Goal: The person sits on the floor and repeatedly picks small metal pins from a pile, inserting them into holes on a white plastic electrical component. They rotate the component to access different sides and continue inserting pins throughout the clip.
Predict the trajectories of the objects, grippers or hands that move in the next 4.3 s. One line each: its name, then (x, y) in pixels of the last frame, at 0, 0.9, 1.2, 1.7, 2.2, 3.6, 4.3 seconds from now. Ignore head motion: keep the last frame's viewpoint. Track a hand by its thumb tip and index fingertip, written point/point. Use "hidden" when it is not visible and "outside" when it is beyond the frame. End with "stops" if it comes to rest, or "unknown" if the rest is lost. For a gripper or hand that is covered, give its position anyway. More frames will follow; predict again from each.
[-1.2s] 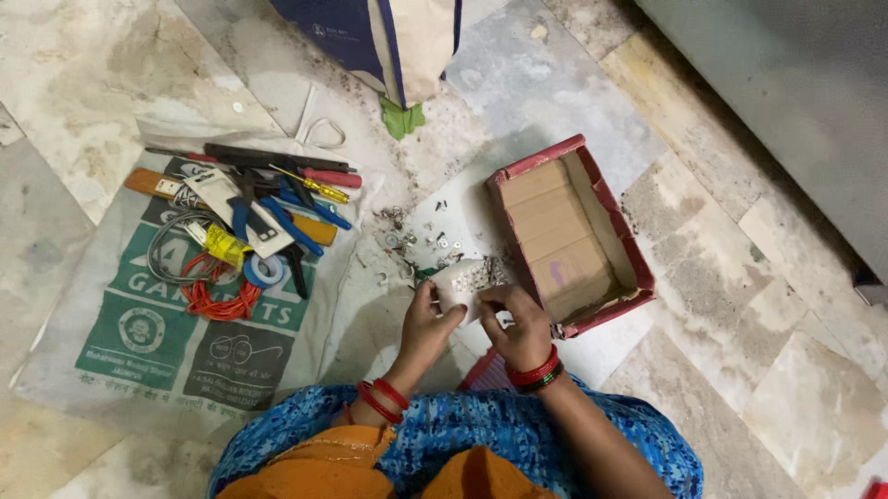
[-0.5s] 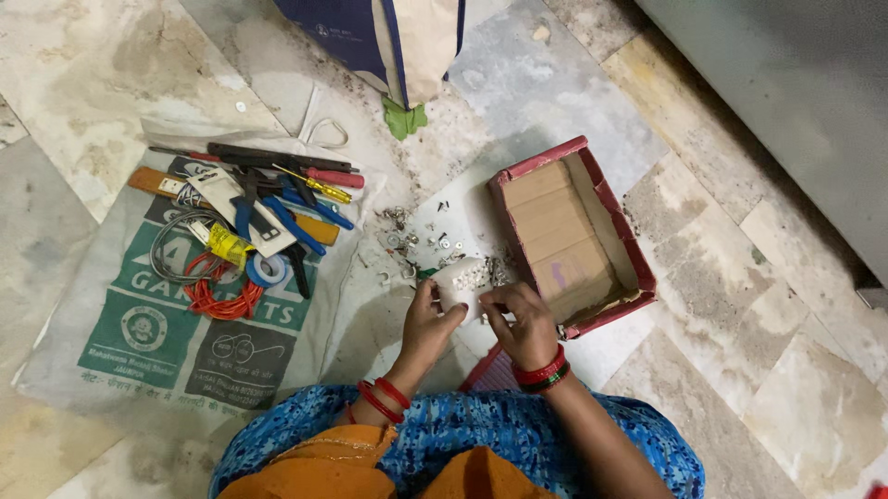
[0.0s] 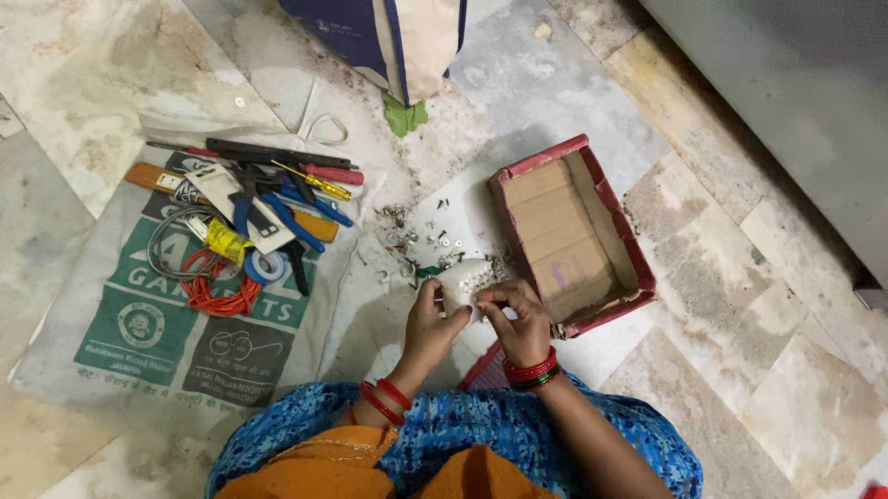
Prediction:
white plastic electrical component: (465, 284) (464, 285) (467, 285) (406, 237) (400, 235) (410, 240) (455, 265)
small metal pin: hidden hidden hidden hidden hidden (465, 269) (488, 305)
left hand: (468, 309)/(451, 285) (471, 310)/(450, 293) (474, 314)/(452, 291) (405, 257)/(387, 242) (399, 254)/(382, 240) (404, 256)/(390, 242) (447, 287)/(430, 262)
right hand: (481, 304)/(483, 297) (481, 303)/(483, 296) (483, 302)/(487, 297) (498, 282)/(501, 278) (466, 283)/(457, 268) (477, 271)/(476, 264) (495, 304)/(490, 296)

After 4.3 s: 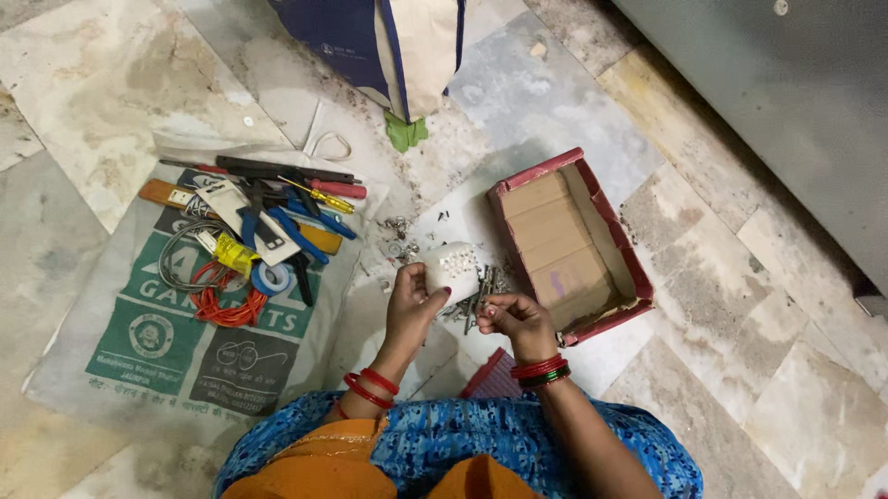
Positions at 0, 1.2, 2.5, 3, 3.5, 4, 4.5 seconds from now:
white plastic electrical component: (452, 270) (463, 279) (465, 283) (410, 245) (389, 229) (407, 246) (428, 257)
small metal pin: (486, 309) (468, 299) (470, 300) hidden hidden hidden hidden
left hand: (445, 291)/(429, 267) (465, 307)/(442, 287) (473, 315)/(448, 290) (413, 271)/(390, 250) (393, 257)/(371, 238) (402, 269)/(385, 246) (411, 273)/(416, 255)
right hand: (492, 308)/(488, 301) (471, 305)/(476, 295) (472, 303)/(479, 296) (511, 279)/(515, 273) (467, 314)/(456, 304) (449, 309)/(445, 299) (493, 324)/(503, 320)

